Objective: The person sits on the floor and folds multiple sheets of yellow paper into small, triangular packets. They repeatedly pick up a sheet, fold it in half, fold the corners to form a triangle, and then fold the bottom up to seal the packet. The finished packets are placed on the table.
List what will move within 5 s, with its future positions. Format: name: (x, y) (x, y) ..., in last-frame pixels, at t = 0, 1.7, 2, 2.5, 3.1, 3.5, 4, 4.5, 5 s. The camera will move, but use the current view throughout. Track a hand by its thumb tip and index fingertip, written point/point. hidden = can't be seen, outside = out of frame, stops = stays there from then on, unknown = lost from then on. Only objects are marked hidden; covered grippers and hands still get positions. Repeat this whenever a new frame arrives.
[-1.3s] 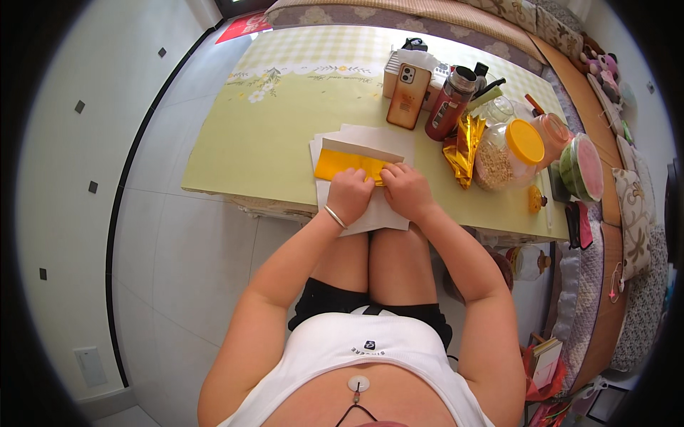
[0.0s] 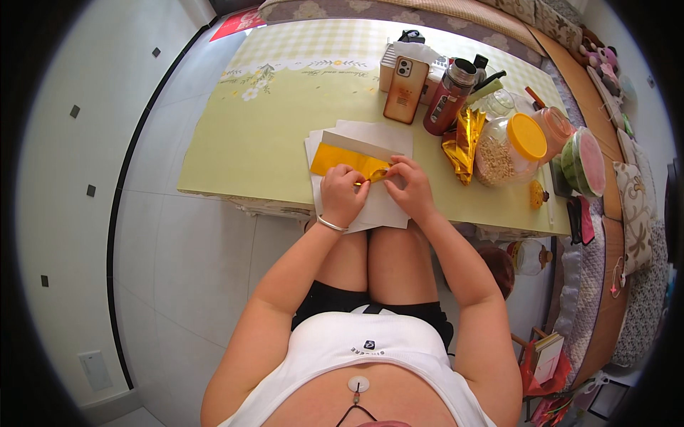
gold foil paper sheet with white back: (354, 159) (356, 158) (357, 158) (355, 158) (352, 157) (355, 158) (354, 159) (353, 165) (357, 179)
left hand: (366, 182)/(361, 182) (368, 183)/(362, 183) (367, 183)/(362, 183) (367, 185)/(362, 181) (364, 177)/(357, 182) (362, 176)/(356, 183) (362, 175)/(355, 181) (333, 184)/(332, 172) (345, 219)/(351, 194)
right hand: (389, 181)/(393, 174) (375, 181)/(382, 176) (374, 178)/(381, 172) (386, 179)/(386, 178) (379, 174)/(380, 153) (363, 209)/(369, 169) (361, 211)/(368, 167) (364, 216)/(355, 180) (382, 199)/(377, 189)

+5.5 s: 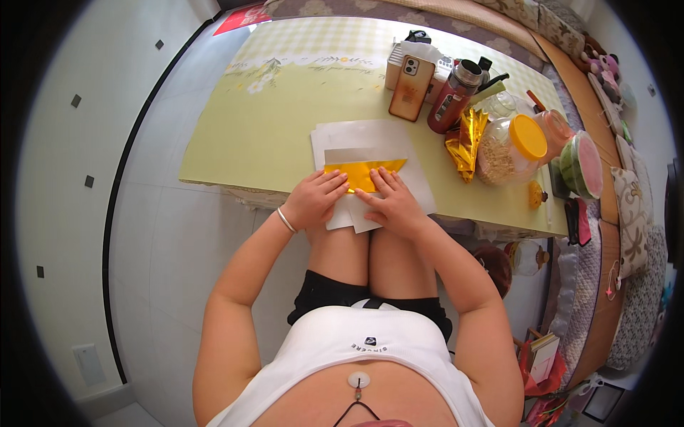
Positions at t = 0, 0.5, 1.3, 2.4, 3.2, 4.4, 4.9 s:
gold foil paper sheet with white back: (359, 173) (358, 173) (359, 177) (365, 181) (368, 182) (359, 163) (383, 168)
left hand: (331, 200)/(346, 185) (340, 191)/(345, 186) (341, 182)/(339, 170) (344, 182)/(341, 169) (344, 202)/(341, 184) (323, 174)/(324, 169) (344, 177)/(347, 169)
right hand: (366, 215)/(357, 192) (364, 208)/(362, 188) (362, 188)/(366, 183) (378, 162)/(355, 144) (392, 186)/(386, 157) (396, 169)/(390, 165) (426, 178)/(421, 170)

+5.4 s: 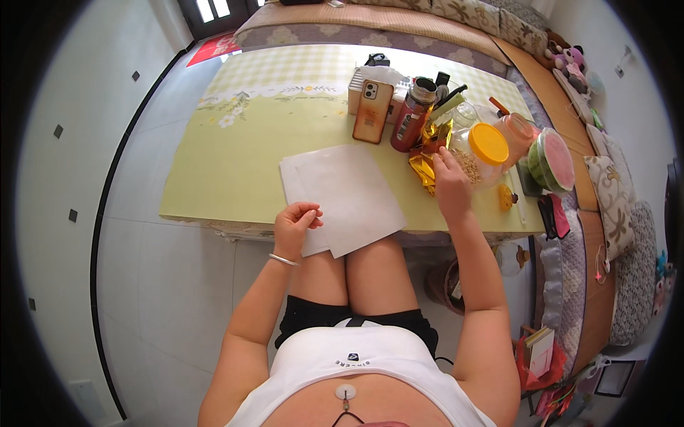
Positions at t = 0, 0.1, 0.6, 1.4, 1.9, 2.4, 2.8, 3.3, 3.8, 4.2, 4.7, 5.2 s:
pile of folded gold paper packets: (427, 163) (427, 163) (426, 157) (422, 157) (425, 158) (432, 150) (429, 153) (432, 154) (434, 143) stops
left hand: (312, 210)/(316, 207) (312, 212)/(316, 209) (326, 219)/(319, 202) (325, 223)/(318, 200) (380, 175)/(375, 161) (406, 131)/(391, 128) (405, 161)/(388, 157) (405, 164)/(396, 158) (403, 131)/(395, 127) (423, 123)/(403, 100) (411, 128)/(398, 112) (398, 138)/(388, 120)
right hand: (440, 169)/(437, 154) (435, 168)/(431, 153) (423, 177)/(423, 174) (402, 185)/(397, 170) (393, 195)/(395, 180) (415, 166)/(416, 166) (402, 175)/(401, 173) (403, 176)/(402, 173) (417, 158)/(421, 163) (417, 160)/(420, 164) (414, 163)/(419, 162) (401, 170)/(409, 151)

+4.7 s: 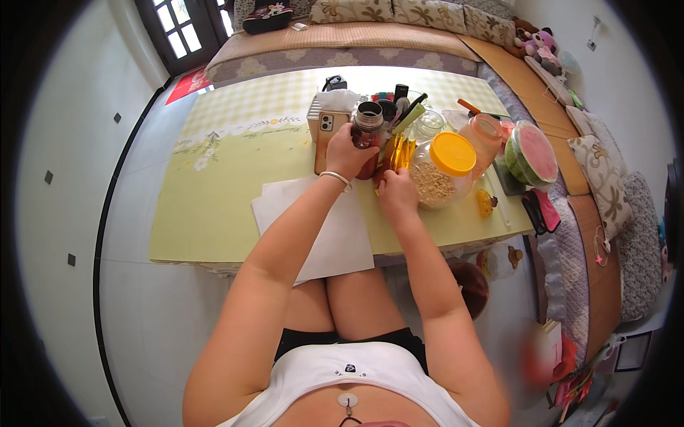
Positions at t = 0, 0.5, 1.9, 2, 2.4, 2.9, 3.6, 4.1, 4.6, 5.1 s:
gold foil paper sheet with white back: (333, 235) (333, 235) (333, 235) (333, 235) (333, 235) (333, 235) (333, 235) (325, 231) (319, 230) (292, 236)
pile of folded gold paper packets: (398, 159) (399, 158) (402, 180) (402, 180) (398, 173) (402, 152) (397, 160) (397, 176) stops
left hand: (374, 148)/(360, 133) (363, 160)/(351, 143) (384, 191)/(388, 180) (383, 193)/(388, 180) (379, 197)/(387, 177) (381, 209)/(388, 193) (387, 210)/(392, 185) (316, 260)/(310, 224) (291, 287)/(287, 247) (278, 268)/(281, 263)
right hand: (383, 182)/(388, 180) (371, 192)/(377, 171) (408, 219)/(411, 198) (409, 220)/(413, 201) (412, 218)/(411, 205) (373, 161)/(394, 151) (368, 182)/(383, 161) (356, 259)/(348, 232) (369, 256)/(355, 240) (349, 254)/(335, 248)

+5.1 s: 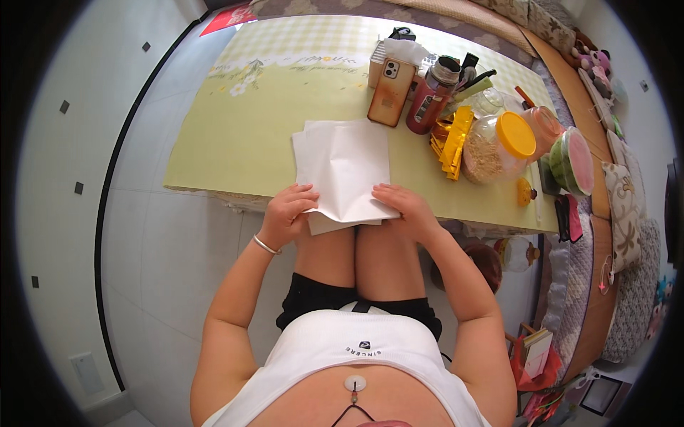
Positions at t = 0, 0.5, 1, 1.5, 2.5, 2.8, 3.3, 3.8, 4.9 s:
left hand: (310, 210)/(315, 205) (307, 184)/(302, 185) (307, 182)/(300, 189) (316, 181)/(326, 165) (307, 171)/(300, 155) (303, 170)/(300, 167) (302, 175)/(300, 179) (309, 197)/(304, 193) (328, 202)/(348, 190)
right hand: (389, 209)/(377, 200) (381, 173)/(384, 174) (376, 163)/(386, 170) (374, 165)/(385, 168) (365, 164)/(377, 143) (369, 161)/(374, 150) (380, 171)/(380, 175) (380, 184)/(388, 188) (370, 188)/(375, 167)

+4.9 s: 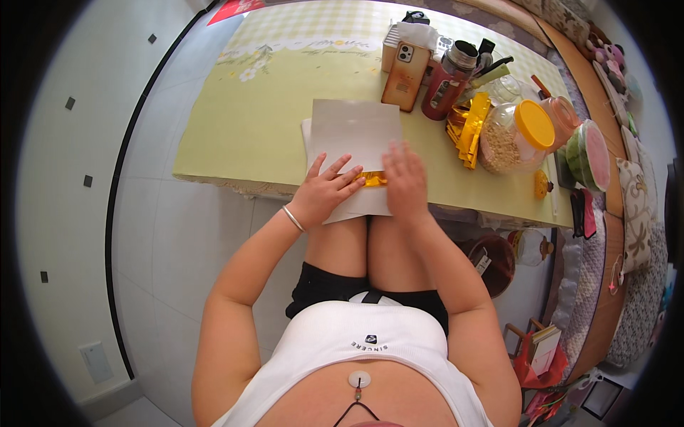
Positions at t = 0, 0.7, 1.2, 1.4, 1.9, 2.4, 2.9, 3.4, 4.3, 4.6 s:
gold foil paper sheet with white back: (358, 158) (365, 169) (369, 168) (364, 162) (364, 165) (361, 166) (363, 160) (365, 181) (352, 155) (350, 153)
left hand: (339, 190)/(361, 178) (355, 194)/(354, 183) (362, 177)/(357, 179) (365, 178)/(360, 181) (355, 180)/(352, 174) (353, 184)/(348, 176) (354, 172)/(350, 172) (338, 163)/(348, 169) (325, 167)/(321, 170) (322, 158)/(315, 163)
right hand: (383, 176)/(388, 155) (401, 183)/(397, 171) (390, 177)/(386, 166) (385, 174)/(384, 168) (398, 177)/(392, 161) (393, 175)/(385, 162) (380, 168)/(376, 163) (403, 183)/(395, 170) (374, 147)/(378, 148) (373, 144)/(383, 143)

